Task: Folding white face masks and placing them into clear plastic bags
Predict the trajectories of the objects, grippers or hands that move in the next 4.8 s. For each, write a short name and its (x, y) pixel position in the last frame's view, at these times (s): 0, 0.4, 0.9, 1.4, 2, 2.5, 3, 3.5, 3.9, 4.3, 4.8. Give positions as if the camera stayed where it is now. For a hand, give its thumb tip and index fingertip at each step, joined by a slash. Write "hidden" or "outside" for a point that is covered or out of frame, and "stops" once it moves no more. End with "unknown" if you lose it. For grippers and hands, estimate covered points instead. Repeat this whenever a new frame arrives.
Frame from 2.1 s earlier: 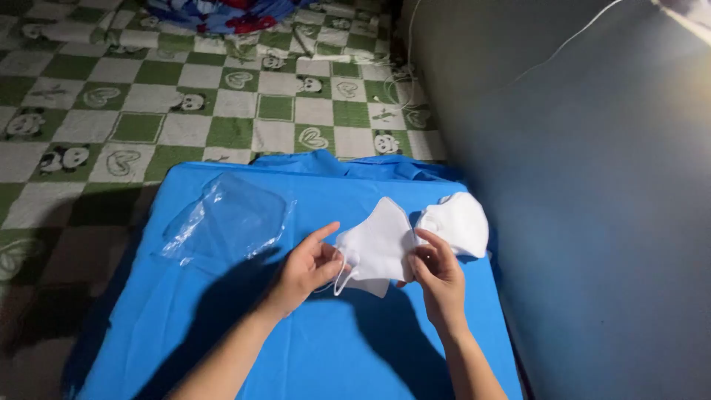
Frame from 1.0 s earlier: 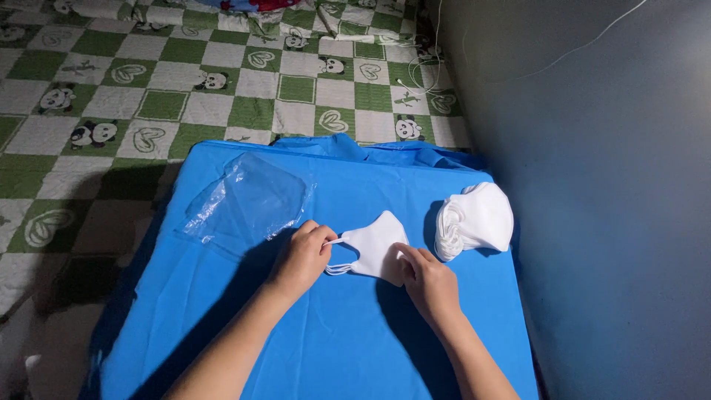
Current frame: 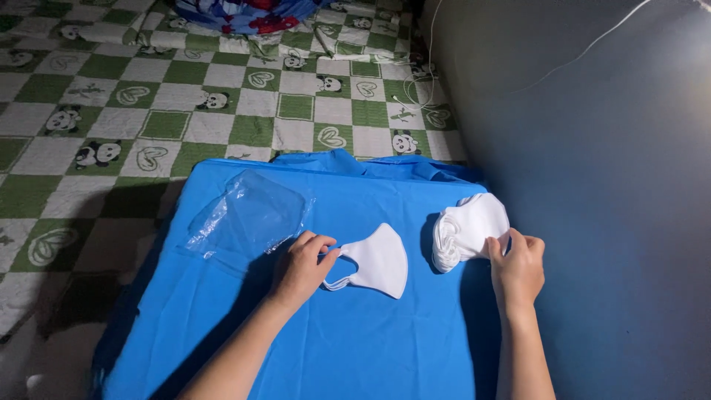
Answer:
white face mask: (480, 223) (457, 219) (388, 242) (384, 248) (377, 256) (380, 257) (380, 257) (380, 257) hidden hidden hidden
white face mask: hidden (479, 224) (479, 224) (479, 224) (479, 224) (479, 224) (478, 221) (478, 217) (390, 250) (384, 254) (379, 257)
left hand: (339, 255)/(333, 246) (347, 248)/(341, 225) (345, 263)/(348, 237) (337, 256)/(342, 234) (336, 266)/(339, 246) (341, 261)/(338, 241) (341, 256)/(337, 242) (343, 250)/(339, 232) (349, 271)/(357, 240) (339, 255)/(346, 240) (335, 262)/(339, 246)
right hand: (489, 238)/(512, 233) (473, 246)/(475, 244) (415, 263)/(419, 233) (414, 268)/(418, 240) (406, 279)/(397, 255) (481, 242)/(491, 229) (478, 234)/(504, 226) (496, 229)/(493, 226) (419, 262)/(414, 245) (410, 267)/(409, 242) (405, 270)/(400, 248)

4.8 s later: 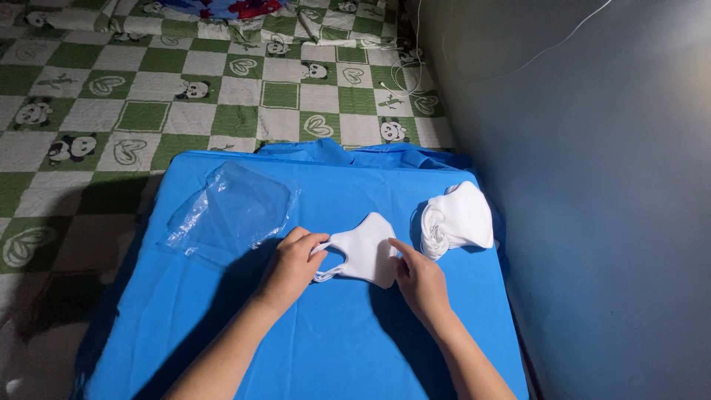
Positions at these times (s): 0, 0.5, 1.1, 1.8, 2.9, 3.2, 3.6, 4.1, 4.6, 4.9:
white face mask: (464, 214) (464, 214) (463, 211) (461, 206) (368, 247) stops
left hand: (324, 255)/(328, 239) (323, 258)/(324, 240) (332, 250)/(323, 237) (335, 245)/(325, 223) (325, 251)/(330, 235) (328, 254)/(331, 237) (321, 258)/(327, 242) (336, 252)/(324, 233) stops
right hand: (395, 261)/(390, 239) (393, 263)/(390, 240) (467, 222)/(491, 214) (478, 218)/(478, 214) (392, 260)/(391, 233) (394, 261)/(391, 237) (392, 263)/(387, 245) (472, 221)/(510, 208) (472, 225)/(491, 218) (485, 225)/(493, 220)

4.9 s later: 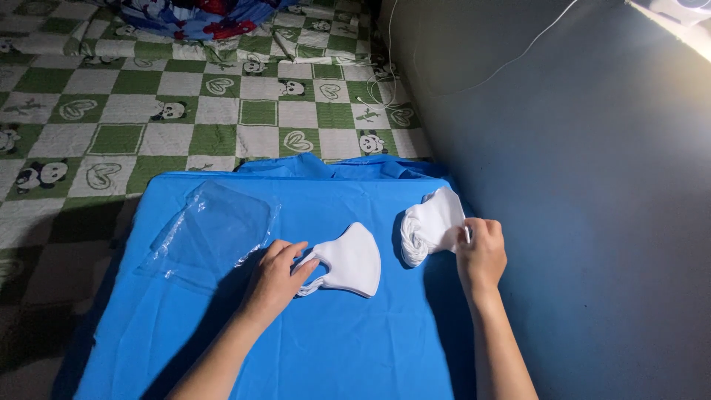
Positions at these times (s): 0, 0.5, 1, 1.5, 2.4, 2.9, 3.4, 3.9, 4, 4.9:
white face mask: (441, 217) (369, 251) (355, 255) (350, 260) (354, 259) (354, 259) (354, 259) hidden hidden hidden
white face mask: hidden (441, 221) (441, 221) (441, 221) (441, 221) (441, 216) (405, 233) (359, 254) (354, 258) (350, 258)
left hand: (318, 264)/(306, 245) (334, 295)/(321, 223) (313, 260)/(316, 241) (310, 271)/(310, 252) (315, 268)/(310, 248) (316, 267)/(309, 247) (334, 267)/(317, 221) (308, 260)/(313, 240) (305, 263)/(314, 244) (307, 267)/(309, 252)
right hand: (462, 229)/(469, 224) (407, 267)/(401, 260) (382, 268)/(382, 240) (379, 271)/(373, 251) (443, 227)/(472, 212) (448, 229)/(467, 212) (447, 248)/(436, 237) (388, 268)/(388, 236) (382, 269)/(378, 242) (376, 267)/(370, 248)

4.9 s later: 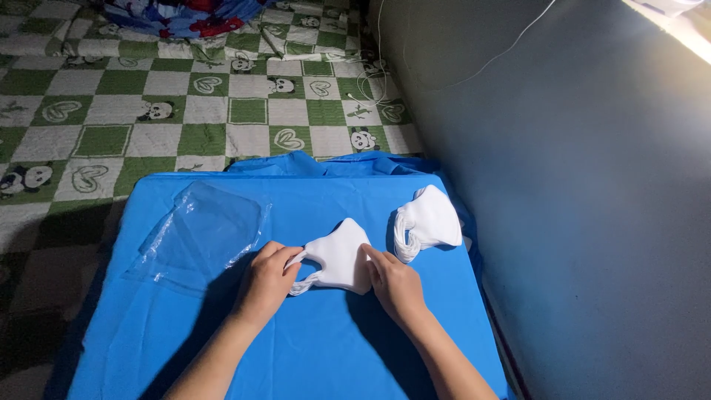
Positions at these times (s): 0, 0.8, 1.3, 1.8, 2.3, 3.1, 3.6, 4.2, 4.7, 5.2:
white face mask: (433, 217) (433, 217) (430, 216) (431, 212) (432, 212) (391, 231) (347, 249) (345, 255) stops
left hand: (300, 265)/(302, 250) (310, 264)/(299, 246) (311, 264)/(298, 247) (310, 265)/(299, 247) (310, 266)/(300, 246) (325, 274)/(303, 218) (303, 256)/(305, 237) (301, 272)/(302, 250) (312, 265)/(301, 244) (309, 264)/(300, 244)
right hand: (369, 264)/(363, 245) (445, 228)/(459, 224) (447, 228)/(453, 226) (447, 225)/(459, 219) (448, 227)/(457, 207) (423, 255)/(420, 230) (375, 260)/(374, 235) (374, 266)/(364, 248) (442, 233)/(467, 214) (435, 236)/(461, 209)

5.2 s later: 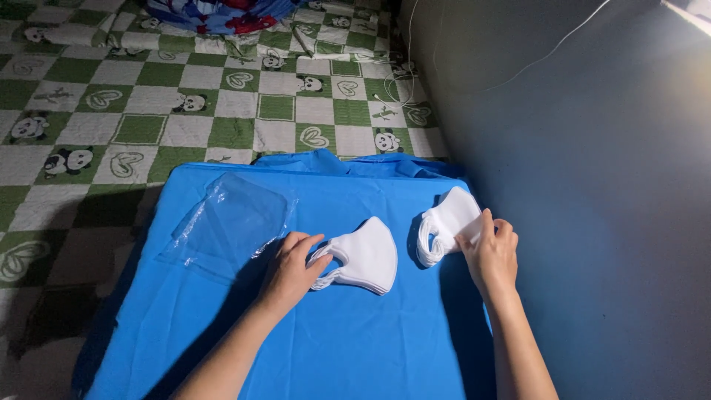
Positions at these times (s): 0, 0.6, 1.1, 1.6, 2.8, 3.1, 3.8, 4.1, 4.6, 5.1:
white face mask: (457, 214) (450, 214) (372, 242) (365, 249) (371, 251) (371, 251) hidden hidden hidden hidden
white face mask: hidden hidden (456, 219) (456, 219) (459, 214) (451, 211) (371, 246) stops
left hand: (331, 258)/(322, 238) (331, 252)/(324, 231) (322, 247)/(324, 226) (321, 260)/(327, 242) (332, 254)/(323, 233) (332, 246)/(327, 223) (329, 252)/(334, 232) (326, 256)/(329, 238) (330, 262)/(326, 238) (332, 255)/(323, 236)
right hand: (458, 238)/(486, 212) (471, 223)/(476, 215) (402, 262)/(411, 225) (392, 269)/(386, 247) (460, 232)/(487, 207) (470, 221)/(469, 217) (398, 260)/(403, 228) (396, 262)/(393, 234) (412, 253)/(413, 233) (450, 232)/(478, 213)

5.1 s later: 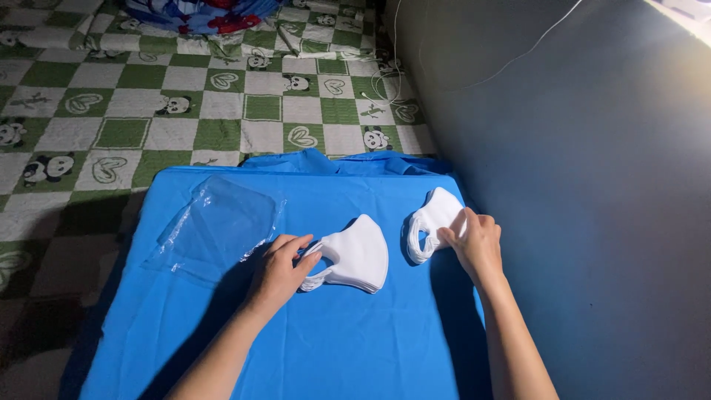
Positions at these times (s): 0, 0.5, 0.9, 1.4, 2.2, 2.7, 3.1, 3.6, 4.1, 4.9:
white face mask: (442, 214) (445, 213) (439, 208) (367, 248) (356, 250) (359, 251) (359, 251) (359, 251) hidden hidden
white face mask: hidden hidden hidden (444, 218) (444, 218) (444, 218) (444, 218) (442, 217) (367, 241) (356, 252)
left hand: (321, 257)/(312, 238) (321, 257)/(312, 238) (324, 253)/(315, 224) (334, 266)/(320, 222) (319, 260)/(318, 239) (323, 262)/(315, 239) (327, 261)/(312, 238) (327, 257)/(310, 229) (325, 258)/(324, 228) (327, 266)/(319, 239)
right hand: (439, 230)/(465, 210) (439, 231)/(469, 211) (458, 214)/(458, 215) (396, 261)/(393, 248) (382, 260)/(377, 236) (423, 249)/(425, 225) (446, 228)/(476, 212) (462, 216)/(466, 214) (399, 251)/(400, 230) (382, 261)/(375, 246)

